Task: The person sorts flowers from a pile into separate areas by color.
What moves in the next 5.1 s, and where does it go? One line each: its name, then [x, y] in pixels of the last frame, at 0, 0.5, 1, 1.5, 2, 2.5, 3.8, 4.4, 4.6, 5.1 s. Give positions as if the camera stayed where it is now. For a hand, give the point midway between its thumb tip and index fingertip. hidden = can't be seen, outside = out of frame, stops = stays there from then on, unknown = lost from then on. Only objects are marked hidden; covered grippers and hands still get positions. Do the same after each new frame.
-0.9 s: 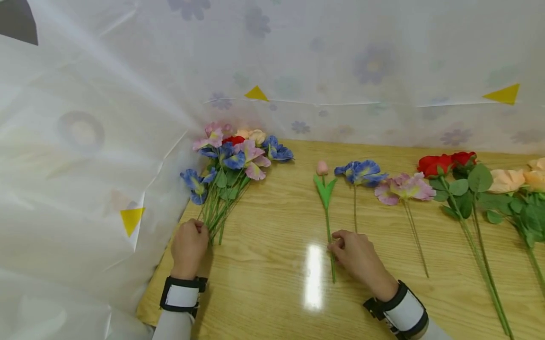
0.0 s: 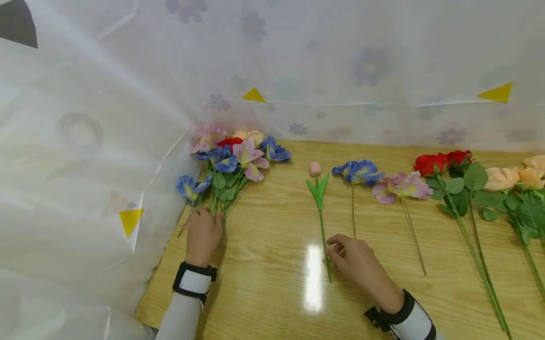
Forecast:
pink-purple iris: [249, 162] [249, 162] [235, 151] [212, 145] [288, 156] [396, 140] [434, 180] [435, 179] [447, 164] [402, 186]
peach rose: [253, 139] [253, 139] [253, 139] [253, 139] [253, 139] [253, 139] [253, 139] [250, 98] [243, 93] [243, 94]
left hand: [215, 212] [225, 207] [213, 200] [262, 201] [318, 227] [236, 214] [226, 204] [250, 197] stops
right hand: [328, 248] [332, 249] [333, 249] [325, 244] [320, 248] [405, 236] [432, 264] [438, 259] [438, 254] [422, 263]

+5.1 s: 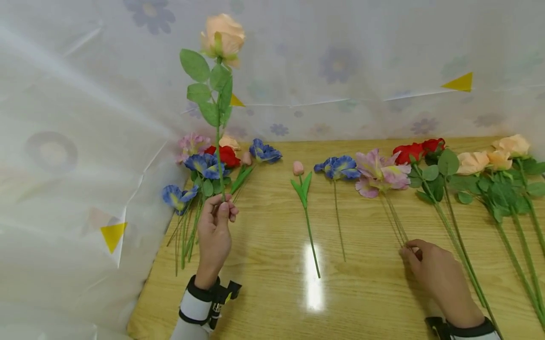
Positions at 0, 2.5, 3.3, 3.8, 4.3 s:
peach rose: [218, 99] hidden [490, 184] stops
blue iris: [263, 154] [266, 151] [266, 100] [320, 102] [323, 113]
left hand: [231, 200] [219, 220] [265, 208] [328, 229] [331, 234]

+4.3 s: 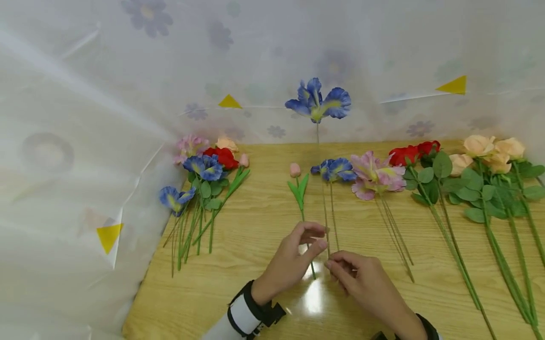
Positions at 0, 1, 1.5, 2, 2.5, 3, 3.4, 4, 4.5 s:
blue iris: [318, 115] [327, 155] stops
pink tulip: [230, 192] [230, 192] [230, 192] [231, 198] [253, 210] [273, 206] [278, 205] [306, 205] [307, 211]
left hand: [325, 235] [217, 222] [217, 219] [223, 228] [258, 228] [292, 239] [285, 234] [210, 210] [212, 205]
right hand: [329, 267] [355, 276] [353, 274] [351, 275] [331, 268] [295, 262] [298, 262] [317, 254] [317, 260]

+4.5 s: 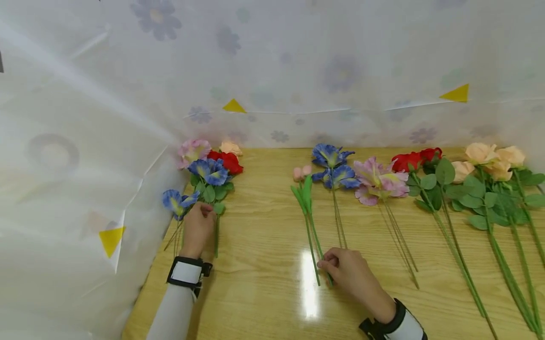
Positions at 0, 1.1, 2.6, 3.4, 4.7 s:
pink-purple iris: [193, 154] [298, 156] [375, 165] [373, 170] [361, 176]
left hand: [215, 209] [318, 244] [206, 230] [198, 240] [183, 231]
right hand: [322, 265] [314, 258] [386, 242] [389, 253] [385, 253]

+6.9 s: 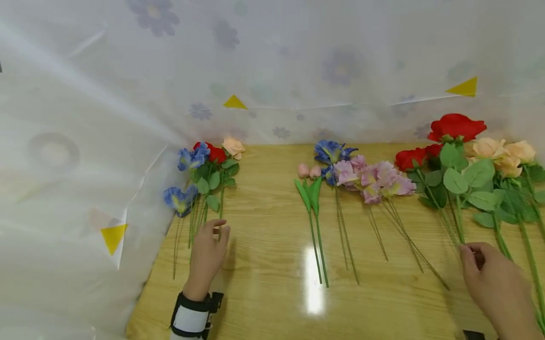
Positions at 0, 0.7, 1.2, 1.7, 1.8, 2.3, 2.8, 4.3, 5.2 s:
red rose: [457, 170] [444, 190] stops
pink tulip: hidden [209, 207] [210, 206] [203, 195] [204, 188] [218, 163] [300, 188] [314, 212] [313, 212]
peach rose: [225, 177] [225, 177] [225, 177] [225, 177] [225, 177] [225, 177] [225, 177] [235, 178] [223, 149]
left hand: [231, 225] [211, 235] [213, 239] [203, 226] [202, 225] [224, 222] [302, 249] [234, 239] [253, 232]
right hand: [466, 248] [471, 272] [470, 267] [467, 262] [467, 262] [434, 257] [334, 255] [325, 263] [334, 249]

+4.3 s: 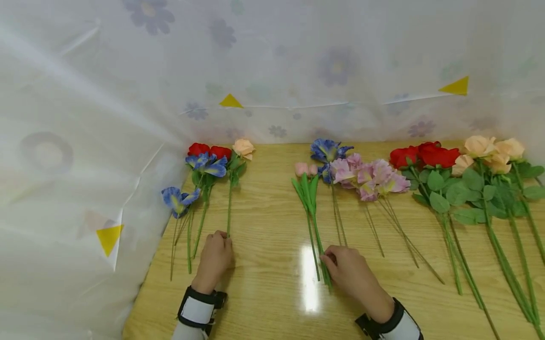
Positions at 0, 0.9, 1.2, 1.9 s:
pink tulip: [312, 210] [310, 210] [310, 210] [291, 225]
peach rose: [233, 177] [223, 148] [246, 132] [352, 132]
left hand: [232, 238] [251, 231] [269, 232] [323, 256]
right hand: [323, 260] [332, 246] [337, 234] [318, 248]

